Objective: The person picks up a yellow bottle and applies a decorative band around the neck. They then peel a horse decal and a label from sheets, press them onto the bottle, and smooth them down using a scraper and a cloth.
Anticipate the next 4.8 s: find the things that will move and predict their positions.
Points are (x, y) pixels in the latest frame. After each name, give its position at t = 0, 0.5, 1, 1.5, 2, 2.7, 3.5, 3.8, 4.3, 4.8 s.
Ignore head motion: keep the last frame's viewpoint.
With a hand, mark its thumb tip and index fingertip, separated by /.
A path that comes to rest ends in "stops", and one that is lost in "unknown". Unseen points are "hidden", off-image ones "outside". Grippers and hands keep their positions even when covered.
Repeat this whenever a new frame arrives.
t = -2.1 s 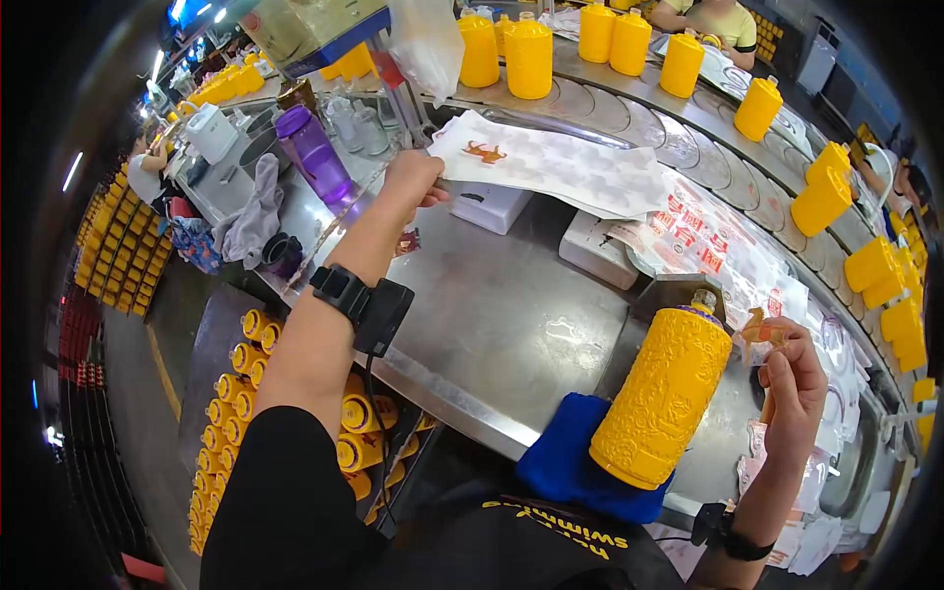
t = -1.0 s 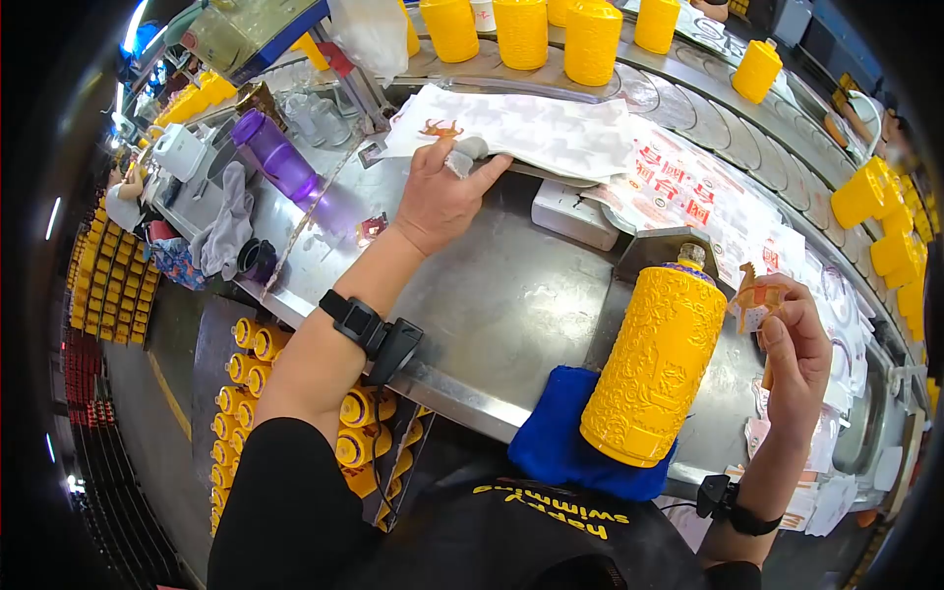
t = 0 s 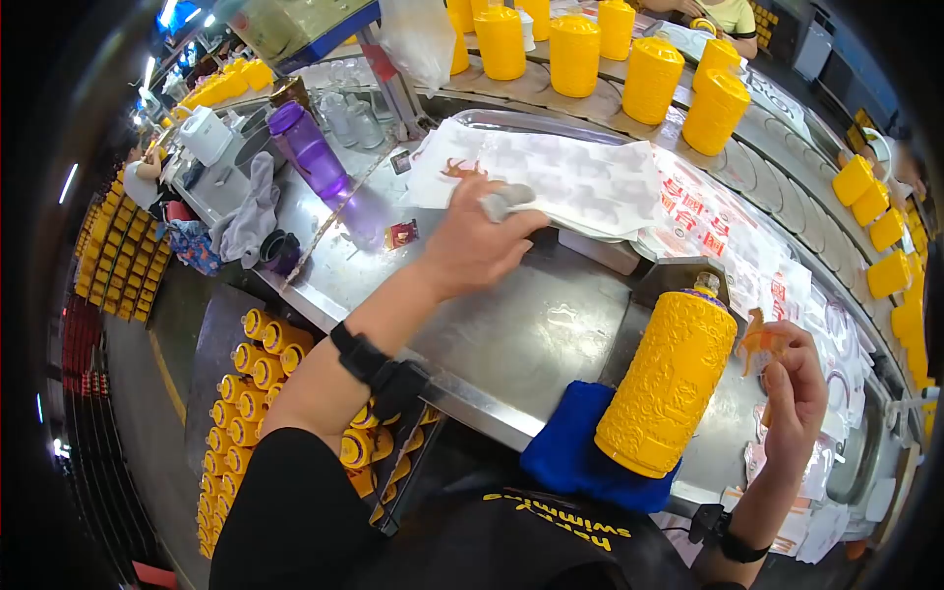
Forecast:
horse decal: (760, 339) (769, 346) (777, 330) (791, 307) (786, 325) (829, 296) (709, 363) (696, 369) stops
white horse decal sheet: (537, 178) (538, 176) (535, 156) (546, 161) stops
left hand: (521, 228)/(531, 200) (439, 154)/(423, 135) (440, 135)/(433, 116) (565, 200)/(571, 172) (781, 319)/(769, 323) (703, 322)/(700, 302) (671, 324)/(675, 288) (694, 353)/(682, 293) (688, 354)/(678, 286) (684, 355)/(678, 288)
right hand: (770, 367)/(774, 379) (782, 369)/(783, 386) (784, 358)/(786, 366) (796, 331)/(793, 324) (788, 370)/(795, 352) (831, 300)/(833, 306) (731, 387)/(734, 387) (713, 396)/(718, 397) (711, 389)/(716, 391) (711, 388)/(718, 391)

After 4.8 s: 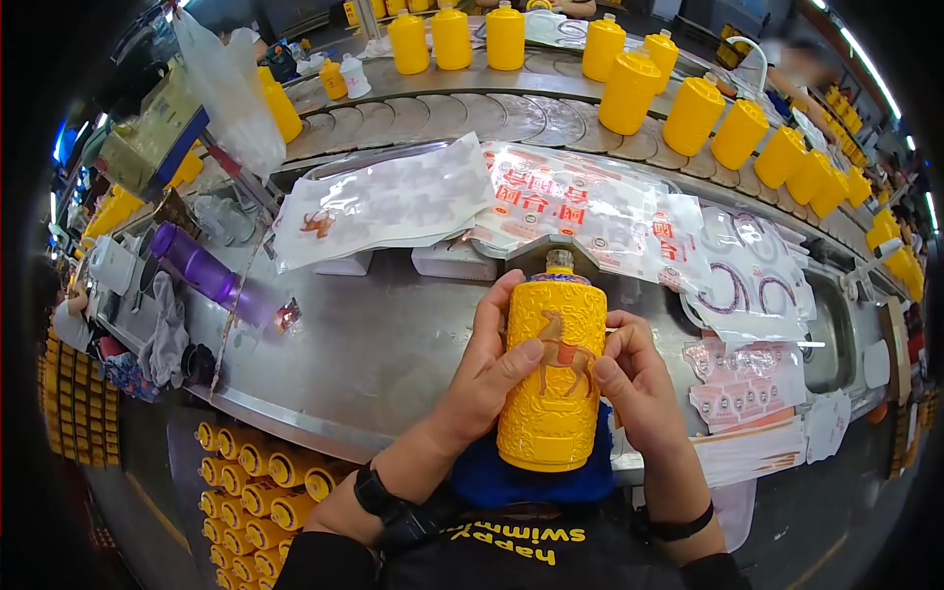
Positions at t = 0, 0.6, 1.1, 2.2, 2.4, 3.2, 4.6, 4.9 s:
orange scraper card: hidden hidden hidden (658, 372) (602, 373) hidden hidden hidden
left hand: (536, 343)/(523, 277) (535, 342)/(523, 279) (536, 344)/(524, 280) (544, 345)/(523, 280) (544, 342)/(519, 277) (555, 345)/(524, 275) stops
right hand: (592, 362)/(607, 359) (598, 349)/(604, 353) (596, 348)/(603, 355) (650, 336)/(665, 289) (609, 344)/(617, 323) (628, 392)/(627, 344) (599, 406)/(584, 358) (600, 407)/(585, 359)

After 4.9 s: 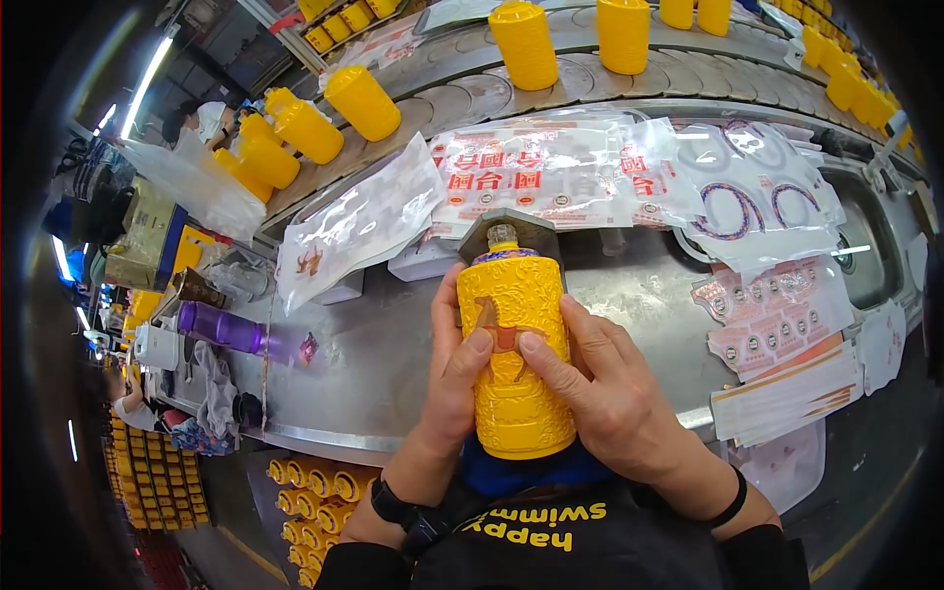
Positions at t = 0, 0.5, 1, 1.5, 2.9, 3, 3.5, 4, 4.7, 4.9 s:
yellow embossed bottle: (516, 354) (517, 355) (510, 357) (505, 358) (488, 361) (496, 361) (518, 354) (524, 355) (512, 357) (511, 358)
horse decal: (509, 338) (511, 338) (518, 338) (504, 334) (489, 334) (499, 336) (513, 332) (502, 334) (487, 350) (484, 353)
orange scraper card: hidden hidden (526, 325) (494, 373) hidden hidden (604, 401) hidden hidden hidden
left hand: (485, 331)/(466, 267) (486, 331)/(465, 267) (482, 331)/(468, 271) (460, 318)/(469, 269) (512, 444)/(440, 361) (515, 441)/(446, 361) (524, 450)/(457, 352) (467, 425)/(460, 328) (449, 401)/(461, 332) (450, 396)/(466, 334)
right hand: (566, 384)/(526, 338) (589, 366)/(570, 310) (526, 304)/(524, 278) (501, 364)/(493, 332) (480, 439)/(452, 435) (508, 382)/(476, 362) (616, 396)/(616, 369) (846, 305)/(833, 289) (784, 194)/(761, 188) (785, 211)/(768, 209)

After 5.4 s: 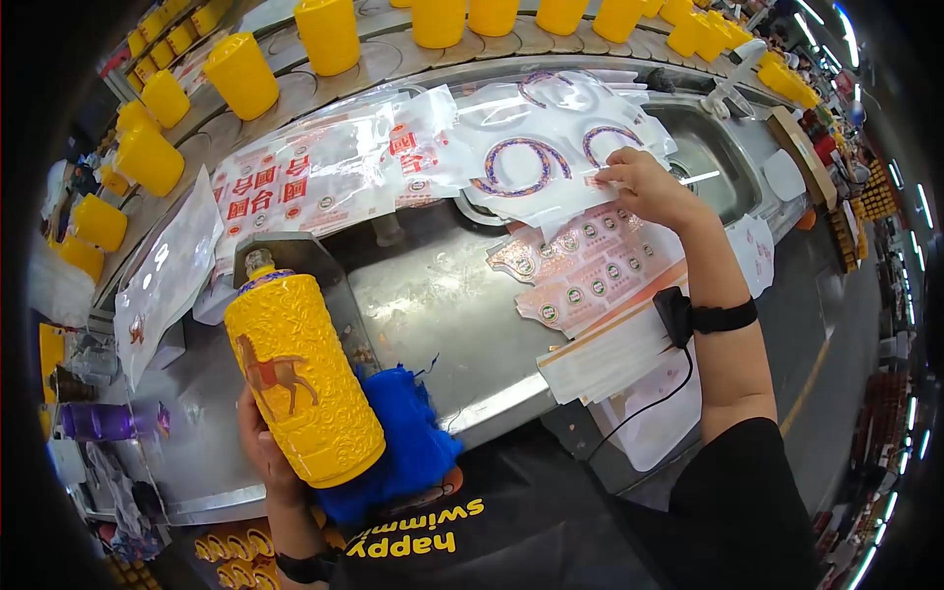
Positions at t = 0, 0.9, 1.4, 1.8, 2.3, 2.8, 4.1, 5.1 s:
yellow embossed bottle: (302, 378) (304, 376) (283, 429) (289, 406) (283, 396) (282, 393) (280, 392) (293, 393)
horse decal: (274, 375) (287, 356) (269, 402) (279, 379) (273, 370) (272, 369) (269, 365) (281, 367)
small calligraphy label: (596, 181) (466, 313) (322, 464) (322, 456) (310, 441) (308, 433) (303, 425) hidden
left hand: (254, 438)/(264, 366) (266, 446)/(262, 384) (262, 483)/(247, 392) (303, 445)/(247, 372) (285, 428)/(238, 356) (285, 435)/(242, 357) (279, 426)/(238, 347) (297, 431)/(245, 351)
right hand: (623, 191)/(599, 183) (576, 233)/(578, 228) (360, 478)/(341, 479) (363, 467)/(323, 470) (368, 443)/(303, 442) (361, 437)/(300, 435) (361, 429)/(294, 425) (339, 432)/(322, 396)

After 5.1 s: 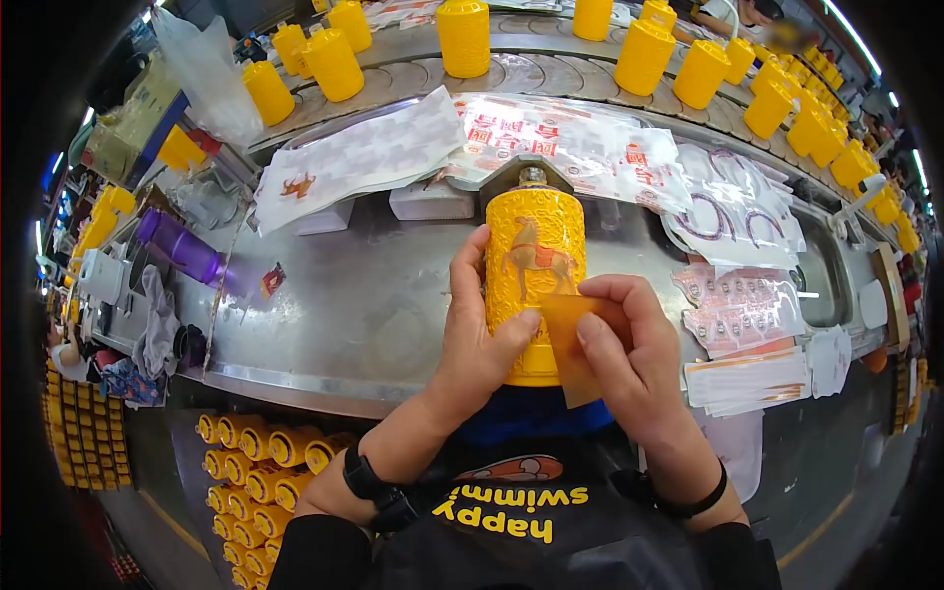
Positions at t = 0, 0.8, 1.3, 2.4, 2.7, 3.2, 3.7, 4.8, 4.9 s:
yellow embossed bottle: (535, 285) (518, 273) (542, 286) (547, 286) (545, 286) (542, 286) (549, 289) (539, 289) (533, 288)
horse decal: (538, 258) (525, 251) (532, 257) (533, 258) (530, 257) (526, 257) (537, 259) (492, 281) (491, 279)
orange scraper card: (578, 347) (572, 346) (665, 348) hidden hidden hidden hidden hidden hidden
thin gold decal strip: hidden hidden hidden (713, 362) (703, 363) (699, 363) (696, 362) (611, 374) (584, 383)
left hand: (531, 315)/(490, 234) (534, 379)/(529, 320) (535, 367)/(485, 277) (542, 381)/(479, 270) unknown
right hand: (590, 322)/(586, 289) (579, 319)/(576, 298) (679, 355)/(682, 327) (738, 378)/(734, 365) (723, 371)/(720, 361) (709, 367)/(713, 358) (714, 371)/(717, 360) (634, 386)/(644, 381) (613, 395)/(621, 390)

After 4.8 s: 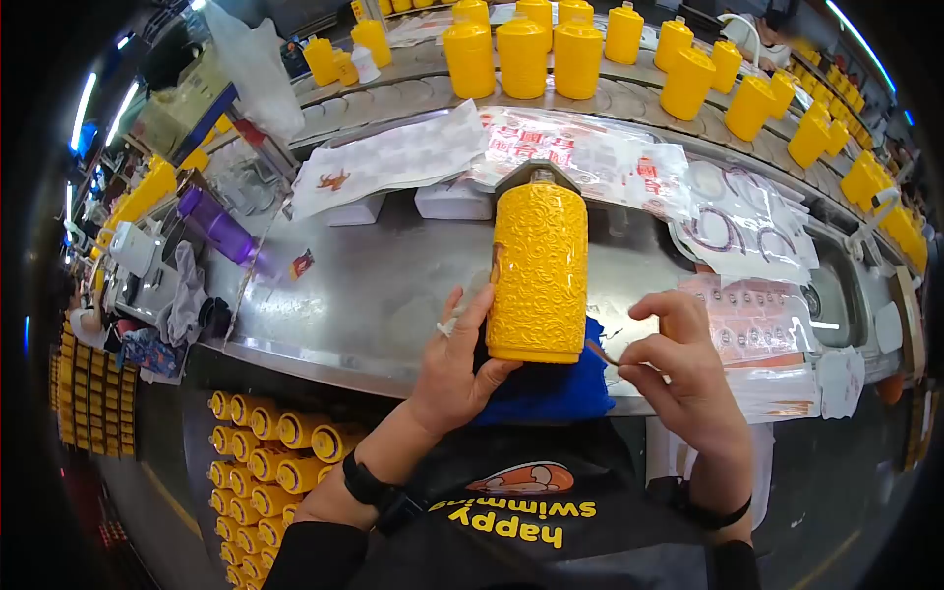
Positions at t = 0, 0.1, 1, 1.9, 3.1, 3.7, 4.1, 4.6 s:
yellow embossed bottle: (538, 271) (534, 272) (522, 263) (525, 265) (520, 260) (521, 259) (526, 263) (529, 265)
horse decal: (496, 261) (495, 261) (483, 254) (484, 254) (478, 249) (478, 253) hidden hidden
thin gold decal strip: (603, 355) (575, 359) (532, 348) (543, 349) (556, 345) (562, 346) (566, 348) (573, 349)
left hand: (521, 364)/(489, 288) (514, 364)/(485, 292) (498, 339)/(481, 310) (505, 366)/(499, 358) (512, 371)/(522, 372) (508, 369)/(527, 373) (515, 372)/(533, 377) (525, 375)/(543, 380)
right hand: (627, 371)/(636, 364) (603, 375)/(609, 367) (561, 355)/(572, 348) (574, 353)/(584, 349) (581, 347)/(589, 355) (599, 351)/(612, 359) (600, 349)/(615, 355) (604, 353)/(619, 356)

